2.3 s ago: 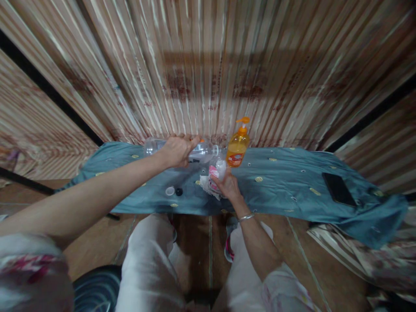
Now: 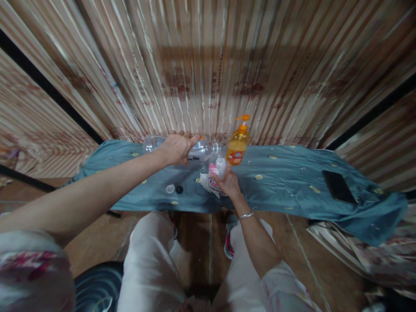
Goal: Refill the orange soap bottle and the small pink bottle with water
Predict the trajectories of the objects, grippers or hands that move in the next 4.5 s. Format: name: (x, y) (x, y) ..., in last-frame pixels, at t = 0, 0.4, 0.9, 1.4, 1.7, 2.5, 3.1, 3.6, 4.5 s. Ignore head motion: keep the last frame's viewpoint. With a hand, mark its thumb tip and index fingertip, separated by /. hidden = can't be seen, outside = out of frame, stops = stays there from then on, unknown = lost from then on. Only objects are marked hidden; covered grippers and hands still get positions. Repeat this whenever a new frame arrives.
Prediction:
right hand: (211, 174)/(225, 160) (212, 174)/(224, 159) (211, 174)/(227, 160) (211, 174)/(226, 160) (211, 174)/(226, 160) (211, 174)/(226, 160) (211, 174)/(226, 160) (211, 173)/(226, 159) (212, 166)/(232, 152)

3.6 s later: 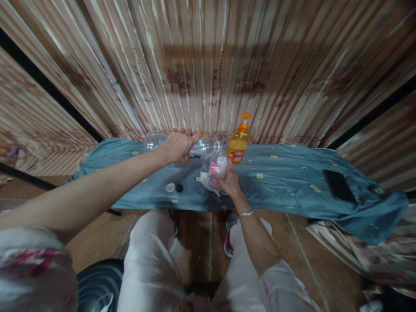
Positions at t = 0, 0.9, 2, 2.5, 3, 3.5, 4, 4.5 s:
large clear plastic water bottle: (182, 146) (183, 147) (191, 160) (197, 159) (199, 164) (196, 166) stops
left hand: (187, 159)/(198, 135) (188, 159)/(198, 136) (194, 169)/(195, 144) (202, 168)/(192, 145) (207, 177)/(188, 152) (202, 181)/(186, 158) (204, 185)/(189, 171) (200, 186)/(189, 169)
right hand: (211, 172)/(226, 158) (212, 165)/(232, 151) (214, 163)/(223, 151) (213, 163)/(223, 153) (214, 164)/(224, 154) stops

